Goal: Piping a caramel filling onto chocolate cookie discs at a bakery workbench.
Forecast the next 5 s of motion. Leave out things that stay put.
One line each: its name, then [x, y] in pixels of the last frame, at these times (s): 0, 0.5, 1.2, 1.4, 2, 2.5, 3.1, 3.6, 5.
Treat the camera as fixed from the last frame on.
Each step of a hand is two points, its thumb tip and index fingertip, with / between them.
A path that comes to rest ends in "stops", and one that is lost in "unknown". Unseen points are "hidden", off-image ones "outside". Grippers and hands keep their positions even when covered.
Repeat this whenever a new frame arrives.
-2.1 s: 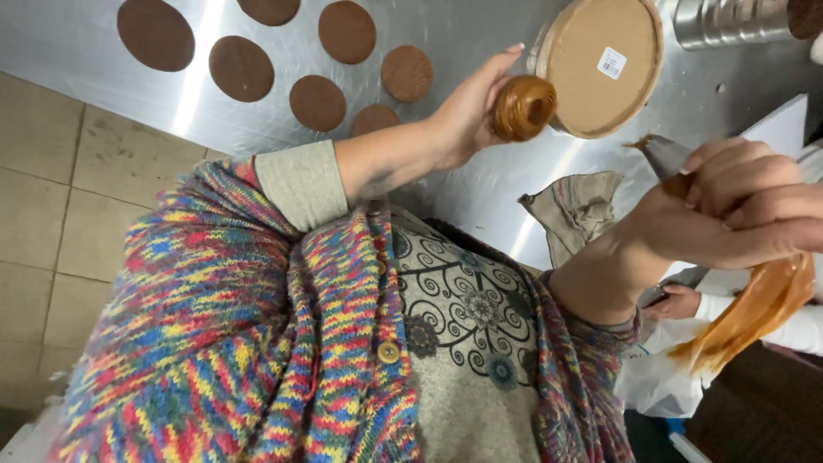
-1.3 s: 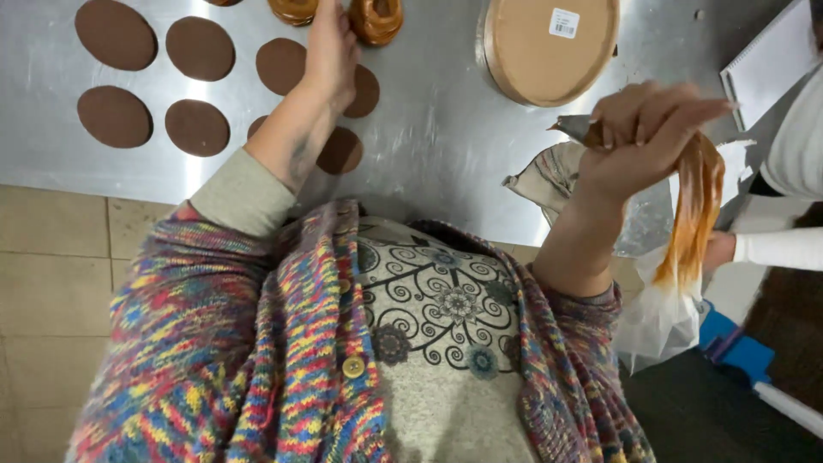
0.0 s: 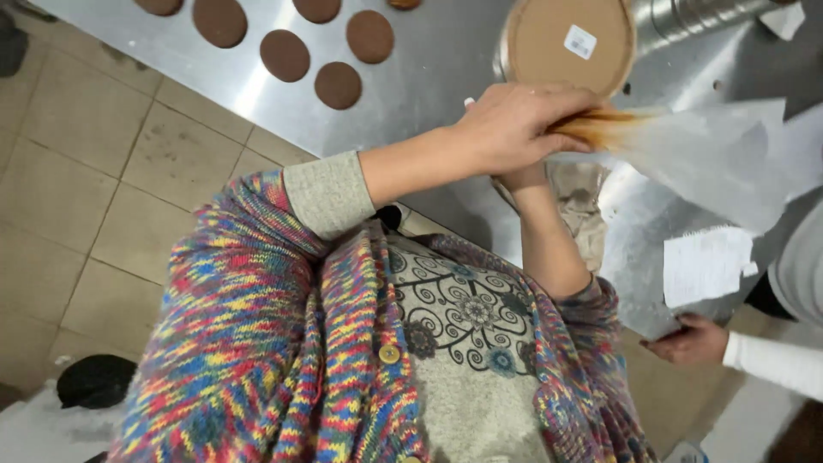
plastic piping bag with caramel: [649, 141] [367, 141] [160, 217] [170, 235] [252, 271] [264, 265] [209, 229] [182, 205] [296, 290]
cardboard tub with barcode sticker: [568, 46] [568, 46] [568, 46] [568, 46] hidden hidden [576, 1] outside hidden
beige cleaning cloth: [579, 212] [579, 212] [579, 212] [579, 212] [579, 212] [579, 212] [579, 212] hidden [536, 217]
left hand: [573, 148]/[598, 105] [292, 166]/[304, 131] [118, 203]/[117, 191] [127, 242]/[130, 214] [227, 268]/[232, 256] [229, 268]/[231, 252] [182, 220]/[182, 223] [152, 197]/[156, 200] [279, 283]/[274, 280]
right hand: [507, 136]/[513, 110] [318, 171]/[329, 118] [198, 201]/[197, 200] [221, 211]/[217, 207] [306, 267]/[308, 255] [531, 192]/[548, 176] [545, 58]/[558, 39] outside [489, 222]/[492, 190]

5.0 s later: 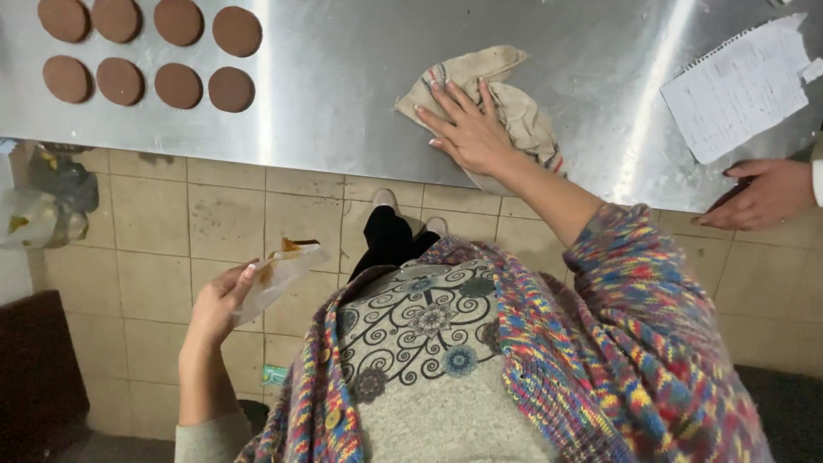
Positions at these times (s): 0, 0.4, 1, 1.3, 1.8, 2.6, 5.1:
plastic piping bag with caramel: [276, 274] [275, 258] [258, 251] [271, 248] [273, 254] [258, 270] [265, 254]
beige cleaning cloth: [489, 116] [476, 45] [562, 49] [575, 74] [553, 69] [515, 88] [445, 70]
left hand: [251, 271]/[255, 272] [245, 257]/[248, 255] [230, 248]/[232, 250] [244, 243]/[244, 244] [245, 252]/[247, 250] [228, 266]/[231, 262] [239, 252]/[243, 254]
right hand: [432, 141]/[419, 107] [432, 4]/outside outside [548, 45]/[579, 13] [528, 31]/outside [450, 77]/[465, 40] [365, 65]/[345, 36]

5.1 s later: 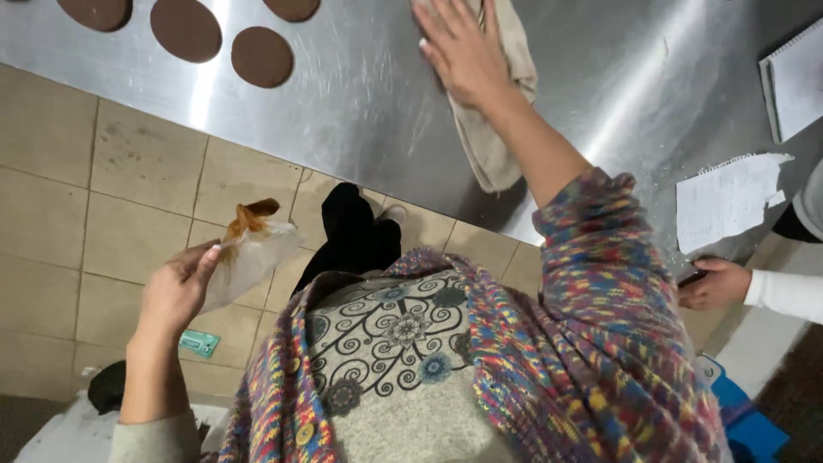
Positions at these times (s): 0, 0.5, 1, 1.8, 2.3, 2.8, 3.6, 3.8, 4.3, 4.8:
plastic piping bag with caramel: [247, 253] [243, 254] [236, 260] [265, 303] [248, 370] [573, 153] [525, 127] stops
beige cleaning cloth: [491, 96] [525, 39] [564, 103] [614, 186] [605, 177] stops
large cardboard tub of caramel: hidden hidden hidden hidden hidden hidden [205, 46] [205, 46] [210, 40] [243, 82]
plain round cardboard lid: hidden hidden hidden hidden hidden hidden [199, 36] [199, 36] [205, 36] [241, 73]
left hand: [216, 249]/[214, 246] [210, 254]/[209, 250] [200, 261]/[199, 255] [241, 305]/[237, 295] [207, 344]/[242, 329] [144, 268]/[186, 256] [213, 118]/[212, 113] [213, 79]/[207, 76] [159, 1]/outside [175, 58]/[166, 46]
right hand: [414, 68]/[401, 27] [463, 12]/outside unknown

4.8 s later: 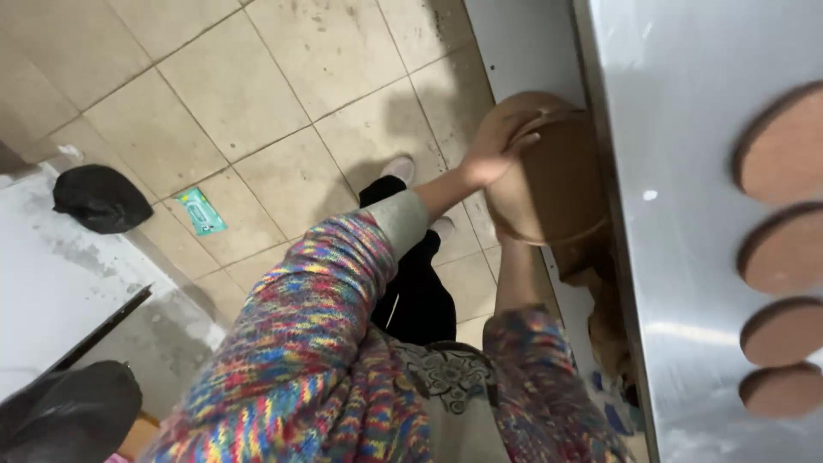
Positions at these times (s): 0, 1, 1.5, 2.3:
large cardboard tub of caramel: [540, 167] [443, 256] [447, 312] outside
plain round cardboard lid: [559, 177] [444, 255] [424, 289] outside
left hand: [542, 134]/[542, 108] [419, 206]/[434, 192] [388, 254]/[420, 225] outside
right hand: [547, 213]/[526, 192] [498, 299]/[476, 286] [456, 371]/[466, 358] [556, 418]/[570, 401]

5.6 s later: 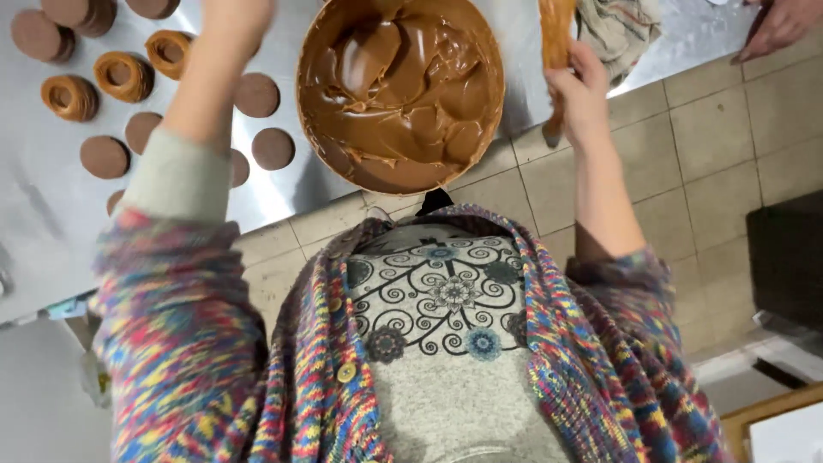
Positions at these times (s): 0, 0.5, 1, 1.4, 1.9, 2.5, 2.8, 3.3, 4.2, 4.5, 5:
plastic piping bag with caramel: [557, 45] [613, 164] [644, 167] [626, 192] [652, 205] [637, 223] [649, 240] [643, 236] [649, 217] [623, 219] [641, 223]
right hand: [550, 74]/[553, 46] [625, 201]/[607, 190] [641, 173]/[622, 163] [668, 198]/[655, 178] [692, 183]/[647, 175] [687, 194]/[626, 186] [720, 195]/[648, 196] [710, 182]/[645, 178] [671, 149]/[624, 163] [617, 177]/[591, 162] [647, 215]/[619, 182]

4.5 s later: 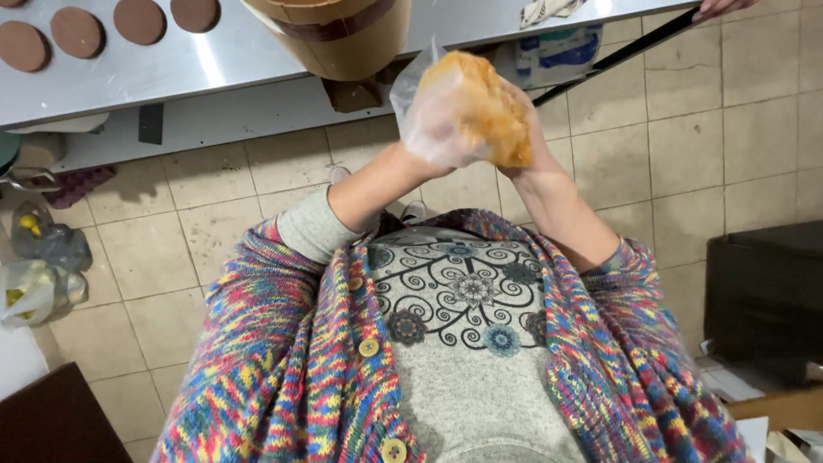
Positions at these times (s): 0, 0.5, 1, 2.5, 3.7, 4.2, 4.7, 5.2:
plastic piping bag with caramel: [465, 109] [484, 118] [462, 85] [423, 95] [252, 157] [73, 239] [40, 249] [3, 203]
left hand: [492, 140]/[501, 109] [486, 118]/[512, 83] [421, 84]/[452, 64] [394, 85]/[433, 69] [242, 159]/[196, 112] [3, 269]/outside [10, 277]/outside outside
right hand: [491, 93]/[469, 76] [501, 122]/[486, 92] [512, 111]/[480, 85] [474, 94]/[445, 79] [311, 127]/[295, 123] [144, 191]/[137, 193] [92, 200]/[90, 209] [131, 177]/[124, 167]

